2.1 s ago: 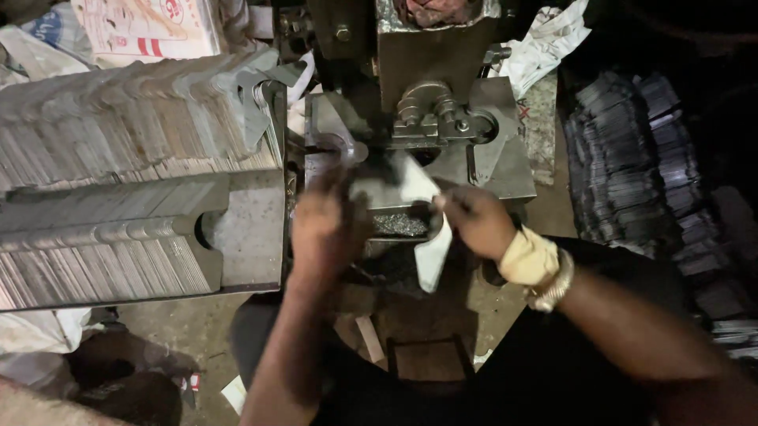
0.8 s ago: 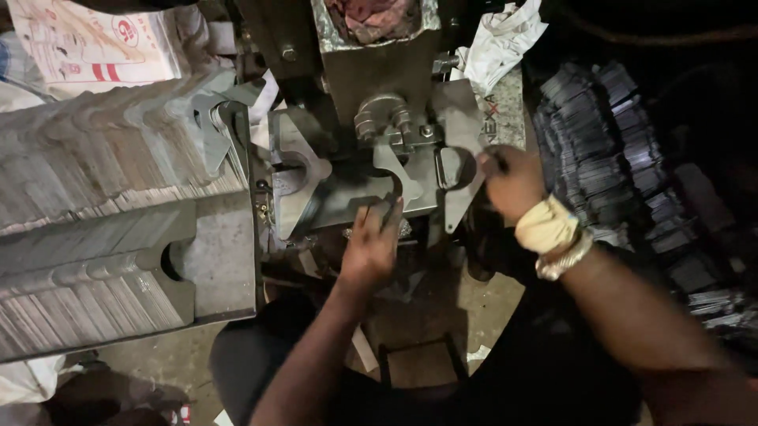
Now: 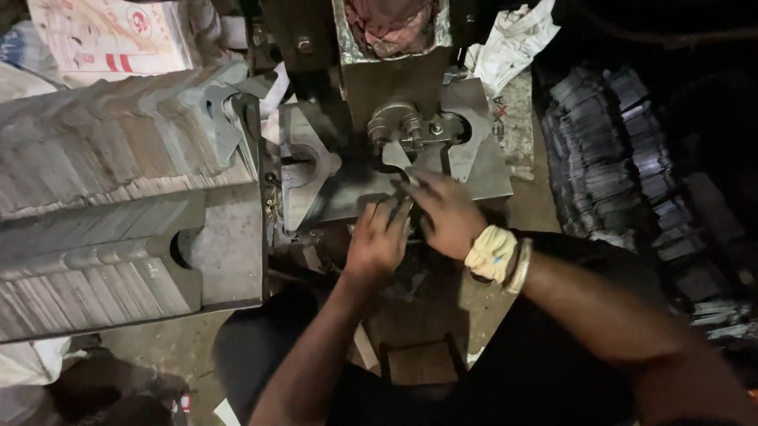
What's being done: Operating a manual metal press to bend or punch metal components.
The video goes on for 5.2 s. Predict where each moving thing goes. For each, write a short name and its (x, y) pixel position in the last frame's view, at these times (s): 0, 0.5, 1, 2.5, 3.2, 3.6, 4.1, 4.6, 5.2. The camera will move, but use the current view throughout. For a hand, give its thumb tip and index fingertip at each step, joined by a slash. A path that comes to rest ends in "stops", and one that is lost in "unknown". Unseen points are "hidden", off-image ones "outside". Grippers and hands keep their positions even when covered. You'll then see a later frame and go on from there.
notched metal plate: (405, 175) (394, 217) (408, 197) (476, 130) (476, 130) (476, 130) (476, 130) hidden hidden
notched metal plate: hidden hidden (322, 164) (411, 180) (414, 212) (414, 196) (404, 192) (487, 151) (477, 124)
notched metal plate: hidden hidden hidden hidden hidden (326, 167) (387, 194) (414, 189) (415, 186)
left hand: (404, 226)/(407, 199) (353, 230)/(341, 191) (312, 214)/(307, 179) (403, 226)/(403, 197) (322, 205)/(313, 171) (316, 210)/(310, 181) (370, 251)/(375, 220) (401, 234)/(406, 203) (405, 228)/(407, 199)
right hand: (428, 216)/(409, 180) (421, 222)/(413, 218) (415, 170)/(410, 183) (463, 154)/(470, 134) (415, 198)/(413, 207) (415, 169)/(410, 185) (409, 174)/(409, 179) (496, 138)/(501, 139) (467, 152)/(468, 136)

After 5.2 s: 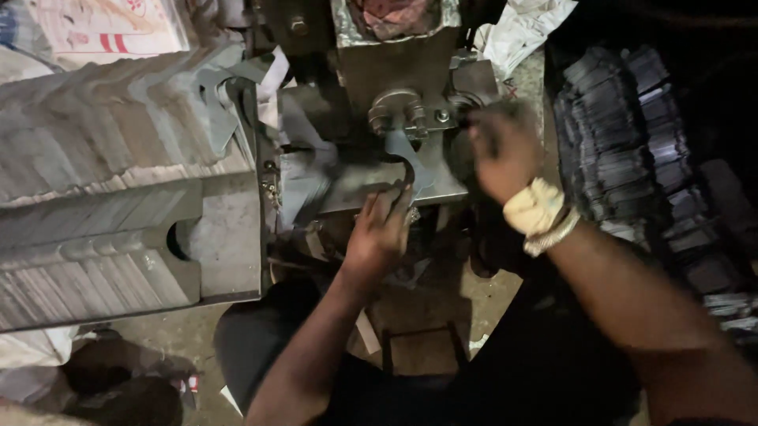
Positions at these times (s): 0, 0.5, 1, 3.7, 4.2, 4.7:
notched metal plate: (417, 173) (395, 212) (454, 183) hidden hidden hidden
left hand: (407, 218)/(408, 187) (392, 249)/(380, 198) (338, 198)/(335, 188) (294, 197)/(287, 181) unknown
right hand: (472, 136)/(474, 119) (429, 214)/(419, 198) (350, 144)/(344, 140) (657, 214)/(674, 208) outside outside

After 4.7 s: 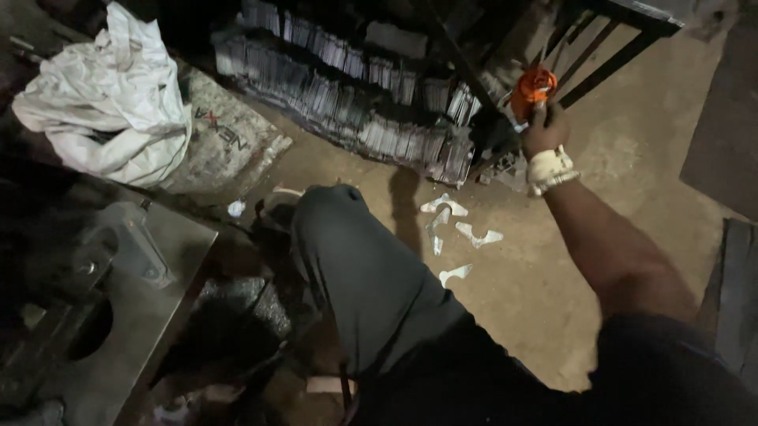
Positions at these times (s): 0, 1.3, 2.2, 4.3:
orange oil can: (533, 95) outside outside (495, 138)
right hand: (537, 102)/(538, 100) (165, 344)/(185, 362) (183, 346)/(206, 355) (495, 130)/(498, 127)

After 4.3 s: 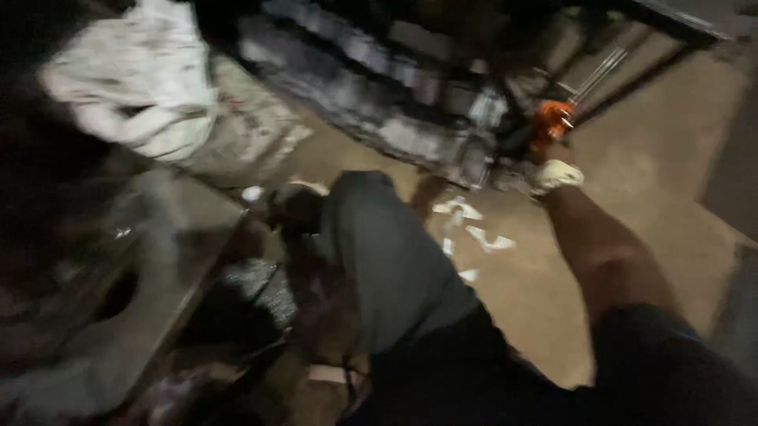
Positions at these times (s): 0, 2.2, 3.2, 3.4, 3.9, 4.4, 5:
notched metal plate: hidden hidden (180, 381) (172, 381) (205, 245) (168, 261) (125, 289)
notched metal plate: hidden hidden hidden outside (165, 368) (162, 366) outside
left hand: (133, 368)/(106, 352) (270, 329)/(263, 306) outside outside (214, 383)/(184, 366) (217, 385)/(184, 372) outside
right hand: (552, 116)/(554, 114) (246, 334)/(225, 338) (178, 325)/(185, 337) (180, 327)/(190, 322) (215, 199)/(218, 190) (173, 215)/(165, 200) (208, 402)/(192, 389)

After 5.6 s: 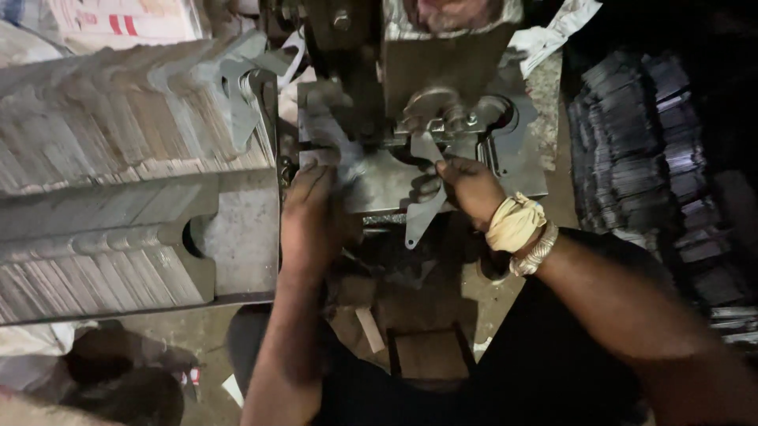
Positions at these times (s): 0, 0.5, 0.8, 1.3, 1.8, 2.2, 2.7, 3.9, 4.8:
notched metal plate: (434, 189) (437, 196) (495, 176) (527, 141) (510, 122) (515, 126) (515, 126) hidden hidden
notched metal plate: hidden (336, 156) (389, 189) (439, 189) (445, 185) (438, 182) (431, 203) (521, 147) (515, 127)
notched metal plate: hidden hidden hidden hidden hidden hidden (337, 163) (430, 183) (417, 170)
left hand: (337, 204)/(330, 167) (324, 198)/(321, 178) (377, 233)/(390, 206) (435, 231)/(436, 207) (433, 229)/(437, 199) (433, 228)/(438, 204) (333, 201)/(321, 175) (422, 227)/(423, 200) (422, 231)/(423, 208)
right hand: (439, 163)/(428, 174) (445, 174)/(442, 179) (510, 162)/(510, 166) (544, 119)/(544, 120) (514, 105)/(519, 99) (459, 209)/(445, 177) (437, 190)/(429, 193) (539, 132)/(542, 130) (439, 221)/(421, 184)

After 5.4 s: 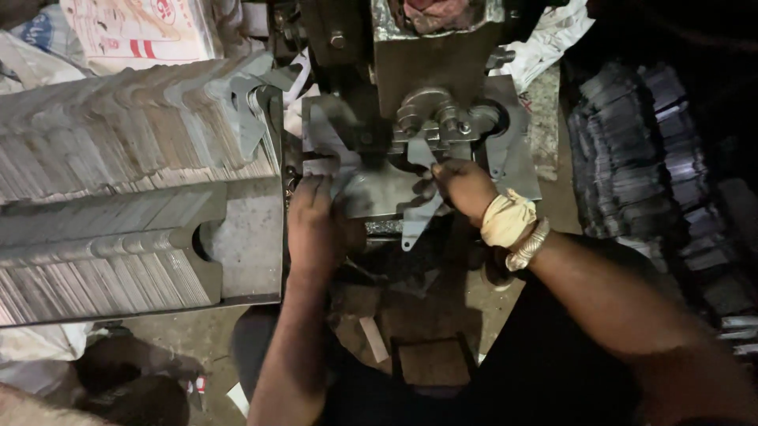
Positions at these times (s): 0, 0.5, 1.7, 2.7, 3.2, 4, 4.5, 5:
notched metal plate: (430, 194) (437, 199) (518, 115) (519, 120) (519, 120) hidden hidden hidden
notched metal plate: (345, 161) (376, 176) (437, 182) (434, 190) (430, 187) (528, 143) (533, 129) (508, 133)
notched metal plate: hidden hidden hidden hidden (346, 153) (344, 163) (441, 187) (442, 186)
left hand: (339, 201)/(328, 173) (357, 224)/(362, 205) (425, 223)/(431, 193) (337, 203)/(330, 172) (333, 203)/(331, 174) (331, 209)/(334, 189) (435, 228)/(439, 202) (437, 226)/(437, 201)
right hand: (437, 168)/(433, 177) (442, 174)/(434, 180) (516, 114)/(525, 98) (439, 162)/(428, 174) (436, 162)/(431, 171) (547, 133)/(541, 136) (553, 120)/(553, 118) (512, 115)/(515, 110)

